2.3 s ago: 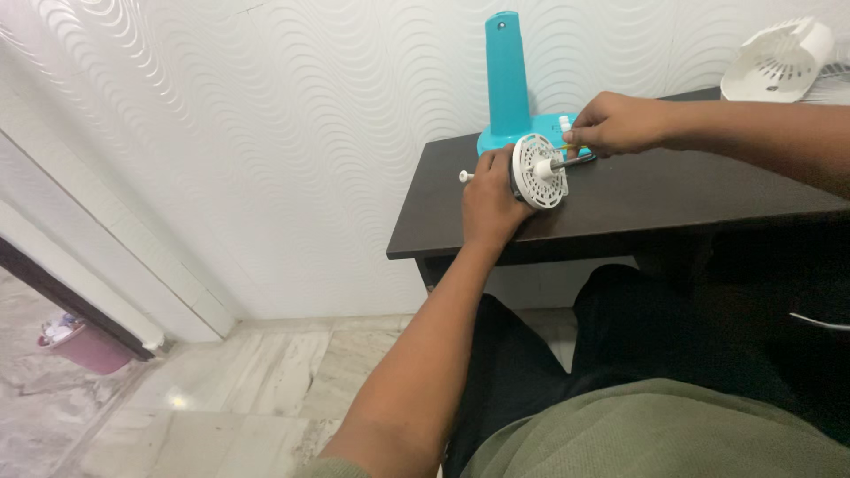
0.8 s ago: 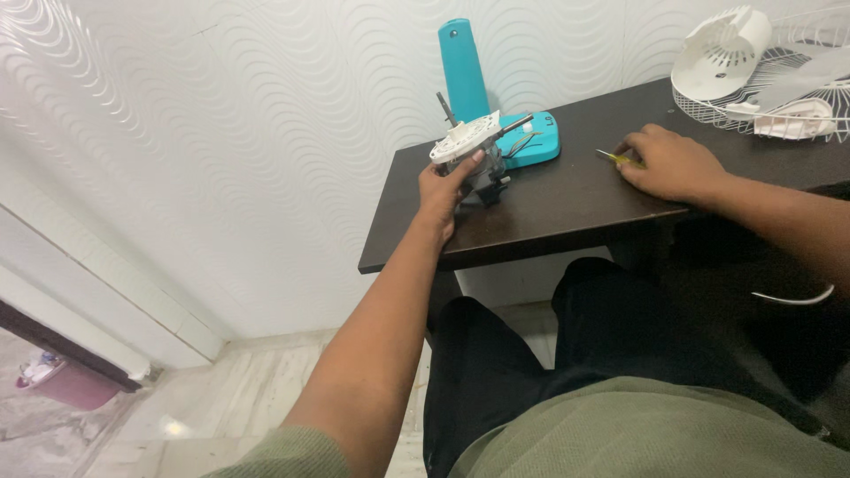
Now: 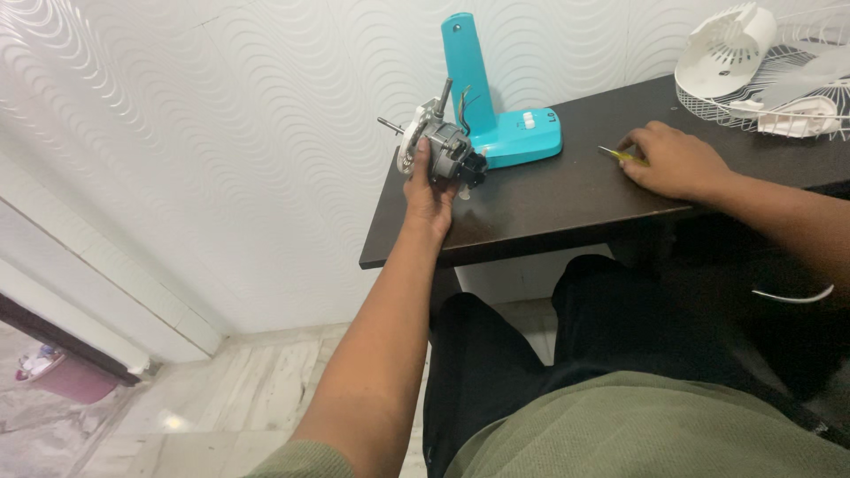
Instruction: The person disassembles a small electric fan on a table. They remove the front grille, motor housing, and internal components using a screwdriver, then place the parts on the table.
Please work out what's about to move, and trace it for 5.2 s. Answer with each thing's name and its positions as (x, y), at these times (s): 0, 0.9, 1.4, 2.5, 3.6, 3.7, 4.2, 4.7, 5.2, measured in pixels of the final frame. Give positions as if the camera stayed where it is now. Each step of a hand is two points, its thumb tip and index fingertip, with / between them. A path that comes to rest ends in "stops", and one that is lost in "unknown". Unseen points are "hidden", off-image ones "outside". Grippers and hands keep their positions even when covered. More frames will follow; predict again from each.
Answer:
fan motor with round white plate: (441, 149) (470, 149) (480, 148) (472, 148) stops
white plastic hinge bracket: (797, 118) (797, 118) (797, 118) (612, 118) (562, 104) (568, 97) (554, 91) (556, 82) (550, 86)
left hand: (422, 144)/(433, 143) (474, 153)/(461, 144) (489, 153)/(475, 142) (481, 153)/(469, 141) stops
right hand: (625, 165)/(629, 149) (626, 164)/(629, 145) (683, 104)/(692, 85) (628, 138)/(628, 127) (577, 113)/(571, 95) (578, 106)/(577, 87) (568, 96)/(571, 70) (573, 83)/(570, 67) (568, 87)/(569, 65)

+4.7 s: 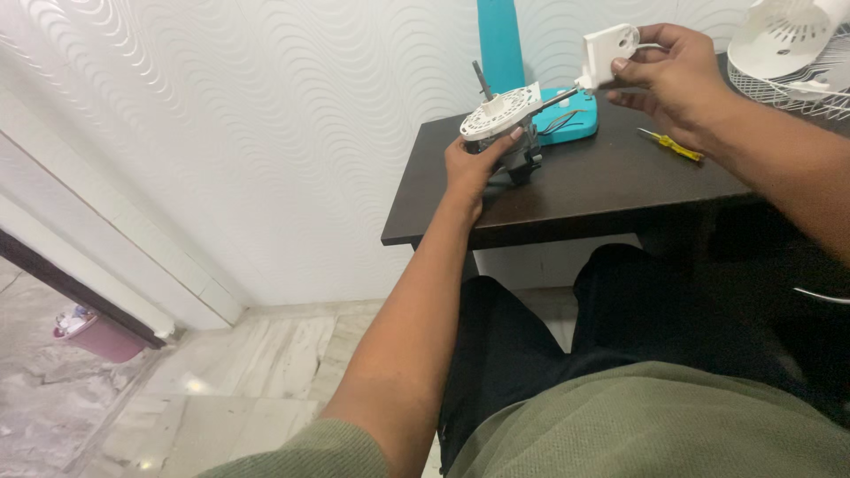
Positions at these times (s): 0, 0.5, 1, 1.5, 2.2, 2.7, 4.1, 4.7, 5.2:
white plastic hinge bracket: (608, 56) (601, 61) (569, 79) (574, 112) (575, 113) (580, 116) (582, 119) (581, 137) (580, 144)
left hand: (515, 136)/(502, 125) (515, 137)/(503, 122) (522, 138)/(509, 126) (517, 136)/(505, 124) (520, 136)/(505, 125) (520, 135)/(506, 123) (541, 150)/(520, 123) (550, 169)/(511, 119) (546, 167)/(505, 113)
right hand: (621, 62)/(618, 45) (614, 66)/(617, 43) (586, 85)/(586, 50) (586, 98)/(592, 116) (591, 103)/(592, 107) (592, 131)/(593, 125) (604, 122)/(602, 117) (600, 144)/(599, 135) (658, 150)/(680, 122)

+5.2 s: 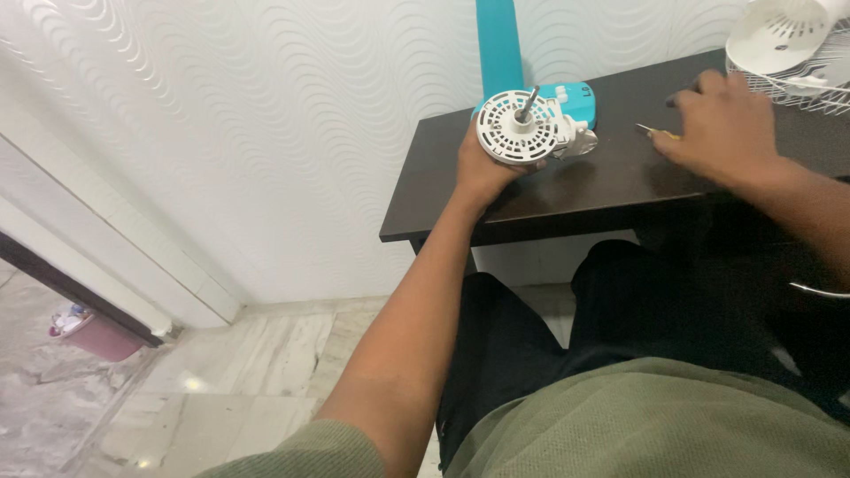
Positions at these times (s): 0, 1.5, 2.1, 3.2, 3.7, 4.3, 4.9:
fan motor with round white plate: (517, 130) (526, 136) (528, 137) (532, 141) (523, 137) stops
yellow screwdriver: (660, 134) (577, 97) (581, 111) (594, 115) (584, 119) (570, 129) (562, 140)
left hand: (545, 162)/(503, 109) (545, 168)/(513, 115) (545, 167)/(514, 122) (543, 169)/(513, 126) (537, 165)/(505, 128) stops
right hand: (657, 145)/(679, 116) (603, 99)/(599, 87) (601, 132)/(592, 110) (586, 132)/(598, 119) (583, 141)/(582, 124) (579, 145)/(571, 131) (570, 153)/(568, 139)

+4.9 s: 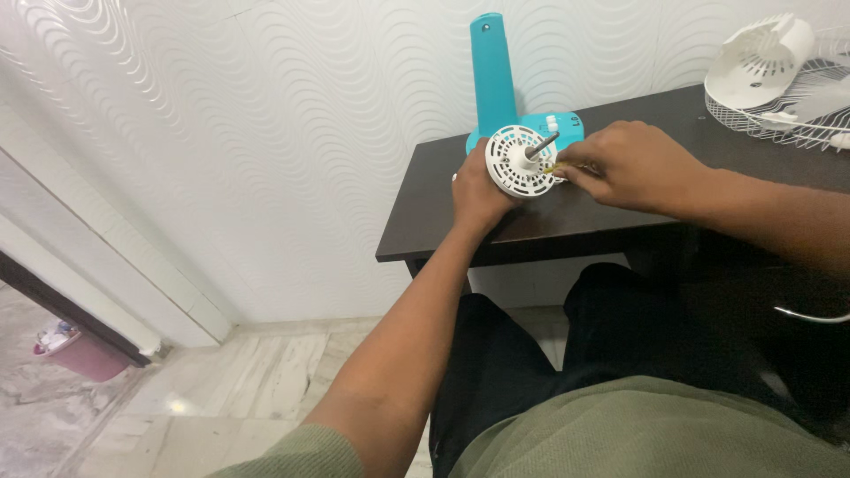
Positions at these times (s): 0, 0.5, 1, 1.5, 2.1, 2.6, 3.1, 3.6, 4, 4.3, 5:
yellow screwdriver: (558, 169) (571, 159) (547, 140) (540, 150) (554, 122) (570, 120) (566, 124) (568, 129) (557, 128) (572, 118) (558, 131)
right hand: (563, 178)/(562, 164) (558, 168)/(564, 155) (558, 154)/(548, 132) (558, 162)/(545, 140) (560, 132)/(556, 117) (570, 129)/(568, 115) (565, 131)/(575, 120) (576, 131)/(586, 122) (568, 119)/(582, 107) (575, 127)/(578, 104) (564, 126)/(582, 118)

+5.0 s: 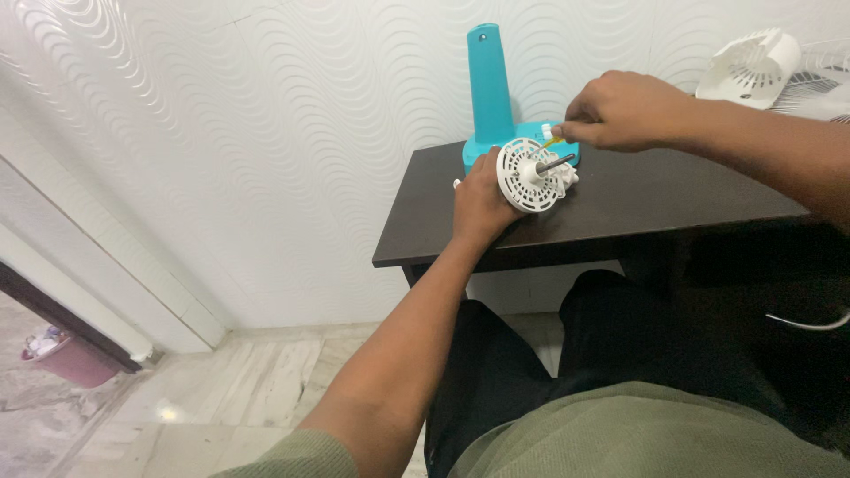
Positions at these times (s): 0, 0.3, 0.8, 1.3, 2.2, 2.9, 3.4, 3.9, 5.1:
fan motor with round white plate: (526, 177) (525, 174) (507, 163) (493, 157) (456, 158) (452, 155) (464, 156) (467, 155) (442, 161)
yellow screwdriver: (555, 139) (572, 134) (632, 172) hidden hidden hidden (721, 153) (698, 163) (698, 163)
white plastic hinge bracket: (566, 177) (568, 175) (567, 169) (565, 152) (502, 114) (497, 114) (517, 125) (519, 125) (476, 114)
teal fan base with stand: (498, 123) (498, 123) (498, 123) (498, 123) (516, 134) (561, 130) (567, 133) (567, 133) (608, 98)
left hand: (537, 201)/(509, 162) (539, 199)/(507, 161) (533, 191)/(491, 148) (531, 180)/(489, 146) (480, 154)/(455, 148) (478, 154)/(457, 150) (491, 159)/(466, 149) (494, 157)/(466, 147) (462, 153)/(435, 153)
right hand: (561, 134)/(579, 127) (582, 127)/(593, 137) (624, 179)/(635, 157) (565, 155)/(563, 138) (551, 188)/(557, 147) (625, 179)/(634, 134) (729, 175)/(739, 166) (672, 173)/(677, 132) (545, 108)/(530, 39)

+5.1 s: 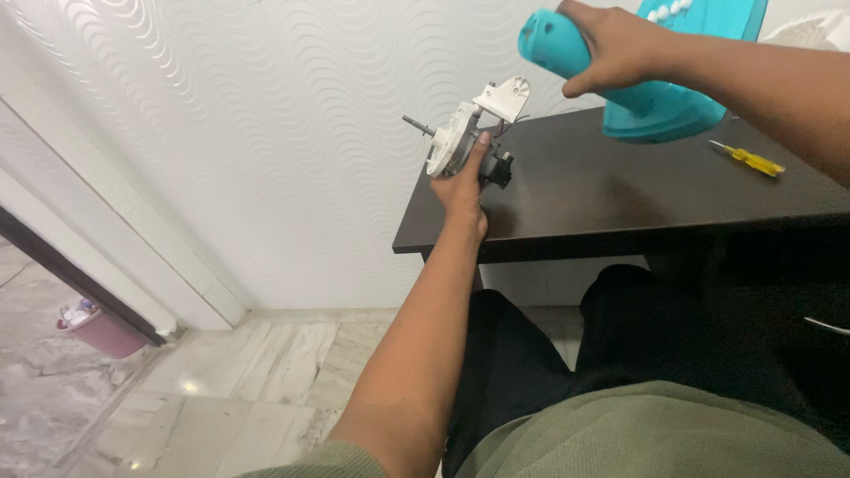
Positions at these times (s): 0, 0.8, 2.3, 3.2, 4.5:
fan motor with round white plate: (466, 147) (479, 146) (491, 165) (503, 186) (502, 155)
white plastic hinge bracket: (503, 98) (527, 107) (551, 162) (557, 162) (565, 148)
teal fan base with stand: (647, 82) (697, 36) (707, 89) (681, 93) (685, 87)
white vented motor housing: (805, 32) (805, 32) (805, 32) (805, 32) (840, 60)
left hand: (487, 140)/(459, 139) (506, 142)/(477, 138) (501, 136)/(491, 173) (545, 128)/(522, 120) (618, 200)/(621, 164)
right hand: (577, 93)/(565, 19) (611, 99)/(571, 68) (649, 155)/(599, 119) (643, 156)/(593, 139) (826, 70)/(849, 44)

